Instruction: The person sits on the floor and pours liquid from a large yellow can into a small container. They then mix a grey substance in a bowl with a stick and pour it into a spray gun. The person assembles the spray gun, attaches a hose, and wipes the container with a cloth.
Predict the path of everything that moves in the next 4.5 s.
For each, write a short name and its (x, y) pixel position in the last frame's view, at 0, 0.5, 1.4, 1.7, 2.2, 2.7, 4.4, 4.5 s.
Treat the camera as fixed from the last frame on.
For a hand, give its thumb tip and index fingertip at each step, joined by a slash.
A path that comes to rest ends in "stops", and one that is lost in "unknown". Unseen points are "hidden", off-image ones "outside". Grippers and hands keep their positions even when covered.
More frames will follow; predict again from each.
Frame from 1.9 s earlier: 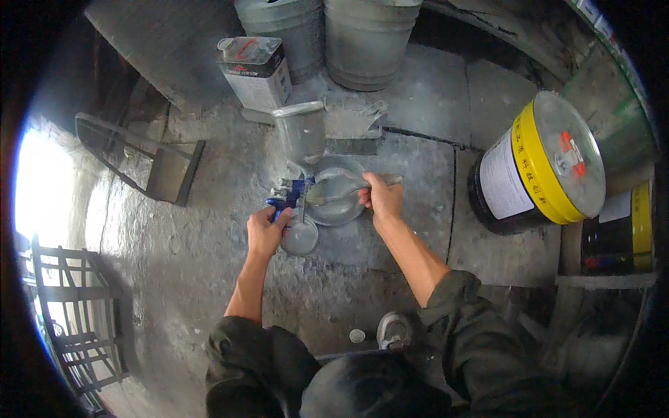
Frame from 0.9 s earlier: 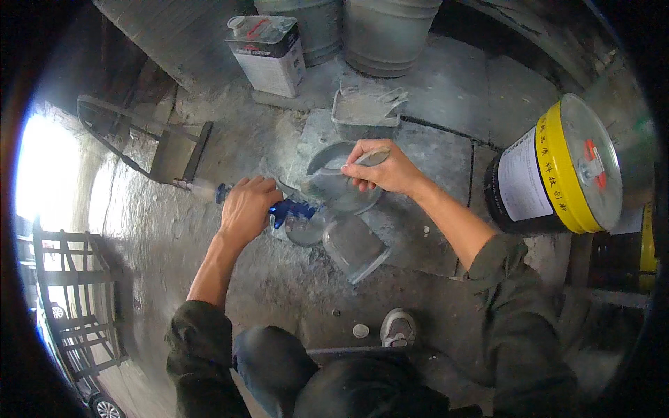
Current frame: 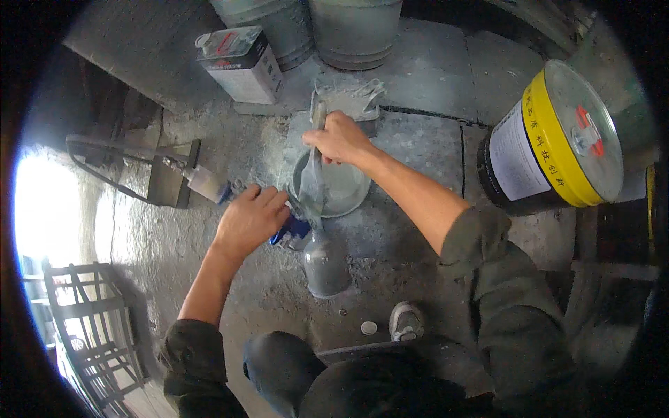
blue spray gun with grey cup: (296, 226) (288, 225) (275, 198) (278, 187) (257, 188) (264, 193) (263, 182) (262, 181)
paint brush: (315, 167) (327, 160) (351, 178) (338, 173) (348, 178) (328, 167) (364, 180) (360, 182)
left hand: (272, 218)/(273, 217) (265, 220)/(266, 216) (271, 221)/(261, 225) (270, 207)/(272, 223) (248, 201)/(263, 216) (253, 205)/(265, 225) (261, 202)/(262, 217) (261, 202)/(260, 215)
right hand: (307, 129)/(325, 139) (330, 127)/(338, 138) (350, 166)/(355, 171) (360, 146)/(359, 154) (346, 172)/(356, 172) (343, 134)/(343, 145) (363, 166)/(371, 177) (366, 167)/(374, 177)

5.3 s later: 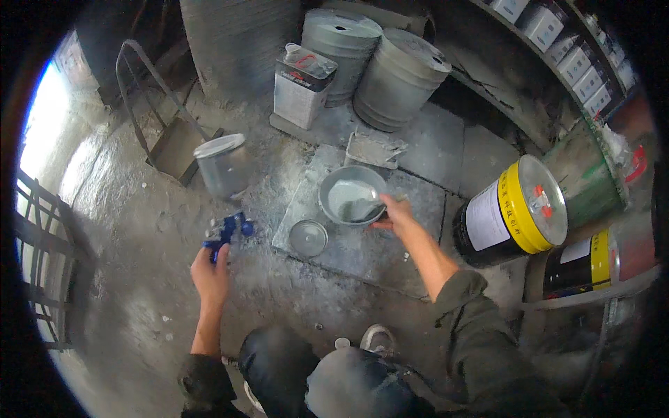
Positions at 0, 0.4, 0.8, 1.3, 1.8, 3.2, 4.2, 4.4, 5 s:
blue spray gun with grey cup: (229, 226) (217, 280) (220, 299) (231, 293) (246, 310) (301, 305) (296, 318) (295, 318) (304, 313)
paint brush: (370, 205) (416, 129) (401, 114) (400, 136) (376, 224) (383, 213) stops
round metal bowl: (352, 195) (399, 127) (389, 114) (384, 131) (365, 211) (369, 205) stops
large yellow and black can: (509, 212) (509, 212) (509, 212) (509, 212) (509, 212) (490, 248) (436, 269) (436, 268) (448, 266)
left hand: (224, 249)/(219, 252) (213, 301)/(211, 302) (218, 320)/(217, 319) (230, 315)/(222, 313) (247, 318)/(239, 311) (289, 324)/(281, 314) (284, 338)/(275, 328) (284, 337)/(275, 328) (291, 330)/(283, 321)
right hand: (380, 193)/(378, 203) (419, 118)/(429, 128) (407, 109)/(421, 95) (408, 131)/(420, 112) (394, 207)/(394, 217) (500, 226)/(498, 239) (374, 282)/(368, 296) (374, 280)/(367, 294) (413, 272)/(406, 288)

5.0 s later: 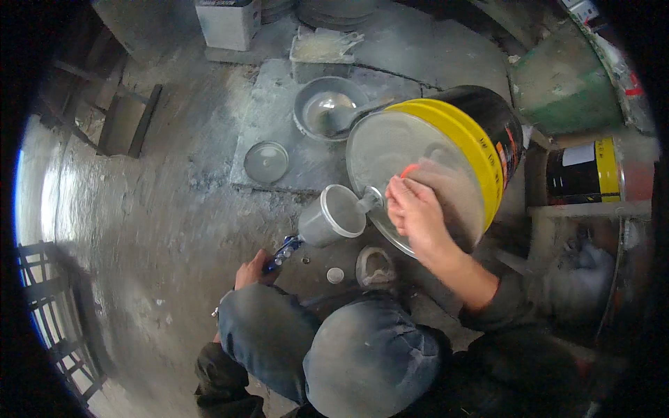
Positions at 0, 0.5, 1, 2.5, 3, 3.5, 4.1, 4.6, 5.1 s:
blue spray gun with grey cup: (287, 248) (275, 258) (217, 279) (231, 269) (250, 259) (223, 247) (180, 219) (177, 226) (185, 158)
round grey cup lid: (267, 163) (267, 163) (267, 163) (228, 217) (279, 226) (245, 190) (109, 171) (117, 165) (142, 55)
large yellow and black can: (436, 165) (506, 123) (495, 111) (504, 105) stops
grey air hose: (345, 296) (345, 296) (345, 296) (345, 296) (345, 296) (345, 296) (353, 298) (300, 255) (258, 261)
left hand: (278, 270)/(268, 261) (273, 271)/(266, 263) (227, 288)/(222, 277) (236, 292)/(228, 291) (244, 279)/(238, 274) (222, 263)/(215, 257) (187, 245)/(191, 256) (192, 248)/(197, 257) (234, 208)/(198, 188)
right hand: (392, 177)/(387, 198) (541, 98)/(529, 105) (559, 71)/(559, 67) (251, 241)/(195, 198) (314, 235)/(238, 250) (299, 212)/(297, 149) (400, 289)/(402, 290) (393, 245)/(393, 233) (216, 206)/(213, 183)

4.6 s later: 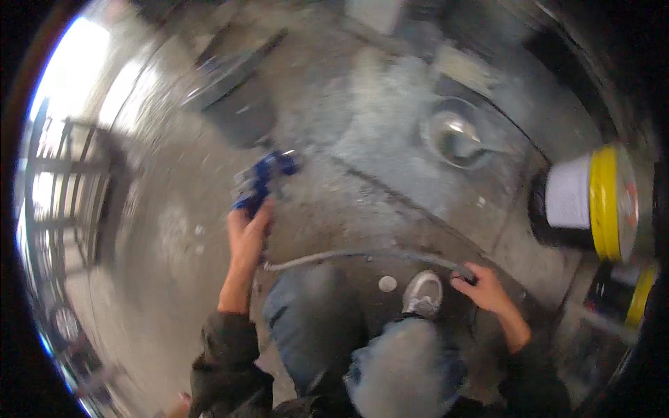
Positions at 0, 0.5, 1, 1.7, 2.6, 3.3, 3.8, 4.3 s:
blue spray gun with grey cup: (262, 172) (311, 113) (369, 144) (375, 90) outside (599, 57) (626, 156) (620, 145)
round grey cup lid: (223, 84) outside (341, 51) (399, 1) hidden hidden hidden hidden
grey air hose: (366, 253) (338, 246) (353, 236) (326, 266) (357, 211) (465, 199) (416, 229) (413, 226)
left hand: (270, 201)/(269, 212) (340, 186)/(311, 149) (278, 264)/(277, 255) (269, 203)/(284, 192) (373, 206)/(366, 210) (495, 212)/(475, 188) (519, 254)/(508, 232) (511, 250)/(501, 230)
right hand: (454, 283)/(456, 272) (324, 176)/(326, 151) (373, 160)/(385, 162) (371, 108)/(383, 115) (441, 10)/(461, 39) (579, 59)/(574, 43) (615, 149)/(612, 156) (604, 143)/(603, 141)

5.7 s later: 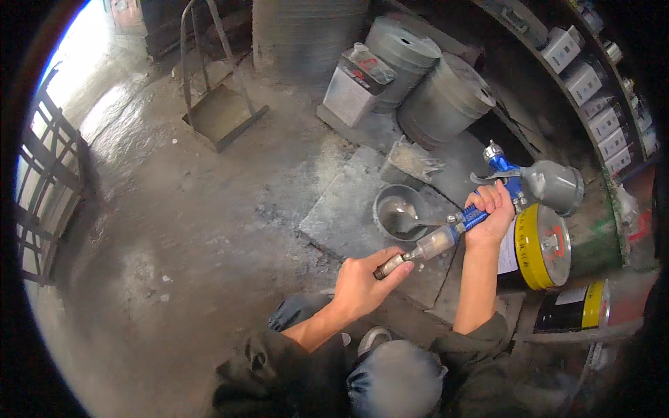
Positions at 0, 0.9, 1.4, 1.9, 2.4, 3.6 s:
blue spray gun with grey cup: (508, 180) (344, 248) (365, 258) (345, 284) (356, 288) (438, 274)
round grey cup lid: (573, 191) (344, 175) (359, 189) (326, 227) (350, 242) (379, 214)
grey air hose: (383, 272) (354, 318) stops
left hand: (408, 266)/(398, 254) (186, 325)/(184, 325) (252, 364)/(255, 344) (338, 247)/(344, 210) (354, 271)/(361, 232) (359, 215)/(355, 215)
right hand: (500, 180)/(501, 201) (346, 270)/(352, 271) (366, 274)/(371, 276) (355, 299)/(352, 285) (364, 309)/(357, 284) (432, 297)/(444, 274)

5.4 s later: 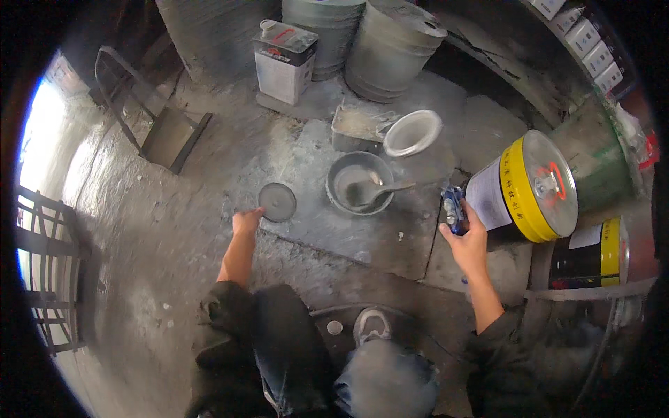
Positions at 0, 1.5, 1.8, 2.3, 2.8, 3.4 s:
blue spray gun with grey cup: (451, 201) (411, 186) (410, 189) (413, 204) (465, 291) (471, 414)
grey air hose: (340, 307) (340, 307) (340, 307) (311, 314) (330, 295) (411, 340)
left hand: (261, 210)/(257, 212) (253, 290)/(250, 282) (248, 332)/(245, 324) (247, 338)/(249, 330) (256, 297)/(267, 284) (406, 396)/(401, 393)
right hand: (445, 224)/(461, 201) (405, 196)/(408, 205) (402, 197)/(404, 208) (403, 209)/(416, 207) (452, 296)/(456, 288) (459, 415)/(456, 409)

